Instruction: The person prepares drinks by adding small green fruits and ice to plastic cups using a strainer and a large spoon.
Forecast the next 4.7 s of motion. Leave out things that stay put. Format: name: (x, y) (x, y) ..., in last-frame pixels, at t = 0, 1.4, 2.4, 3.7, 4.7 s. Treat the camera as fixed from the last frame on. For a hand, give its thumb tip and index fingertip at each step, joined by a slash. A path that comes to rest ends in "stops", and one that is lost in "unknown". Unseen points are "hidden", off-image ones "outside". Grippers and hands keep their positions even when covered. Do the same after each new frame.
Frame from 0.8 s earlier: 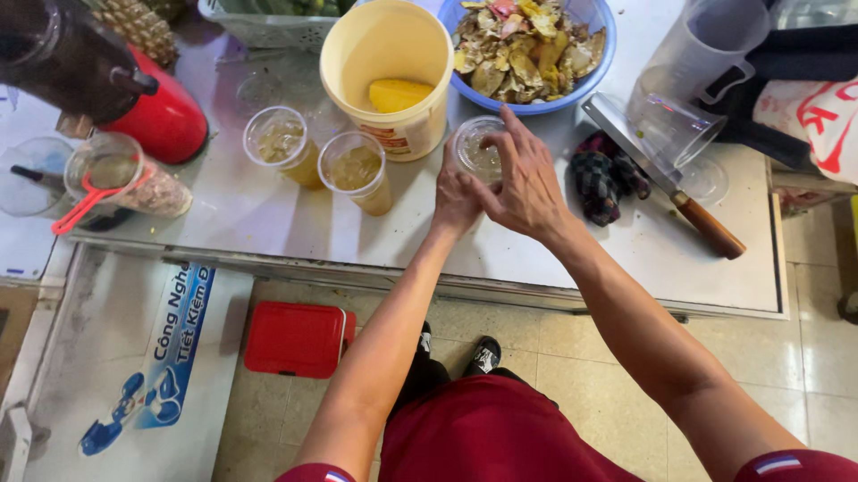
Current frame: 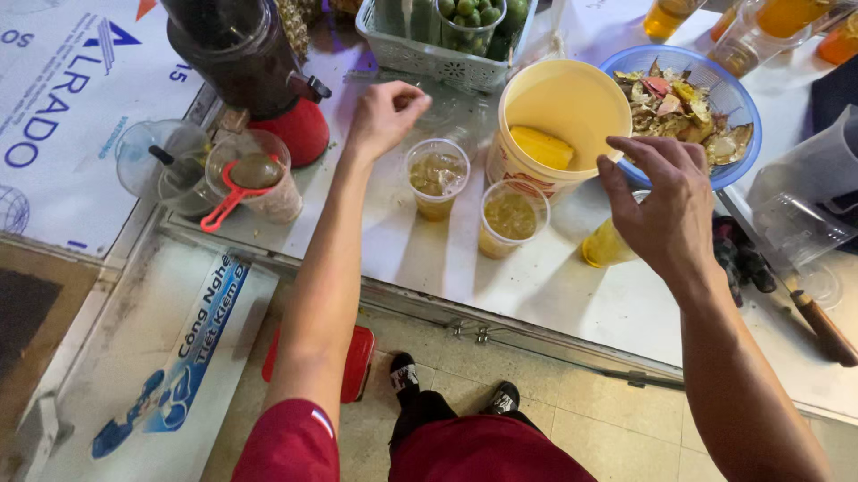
clear plastic cup lid: hidden (436, 151) (510, 155) stops
left hand: (431, 99)/(421, 93) (465, 191)/(437, 144) (473, 192)/(441, 139) (361, 313)/(352, 289) outside
right hand: (604, 168)/(614, 141) (420, 185)/(422, 139) (425, 109)/(426, 41) (342, 269)/(341, 244) outside

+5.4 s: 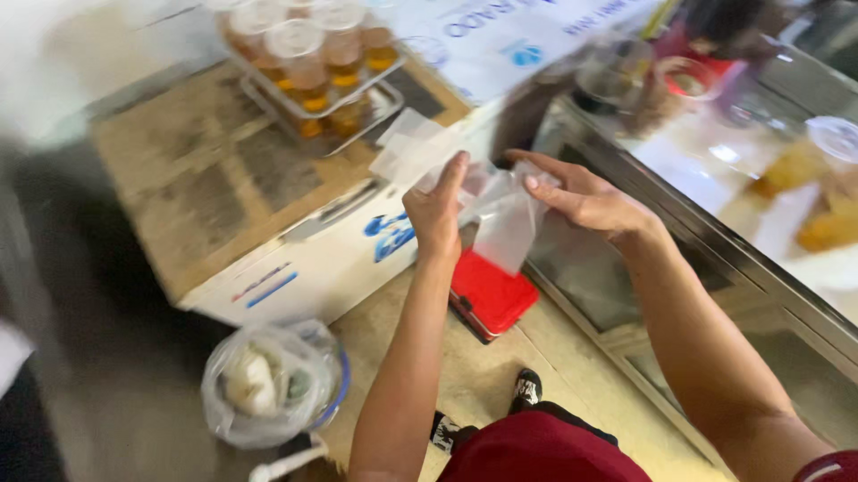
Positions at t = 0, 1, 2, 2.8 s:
small clear plastic bag: (426, 158) outside outside outside
small clear plastic bag: (509, 221) outside outside outside
left hand: (460, 159)/(463, 154) outside outside outside
right hand: (523, 179)/(514, 166) outside outside outside

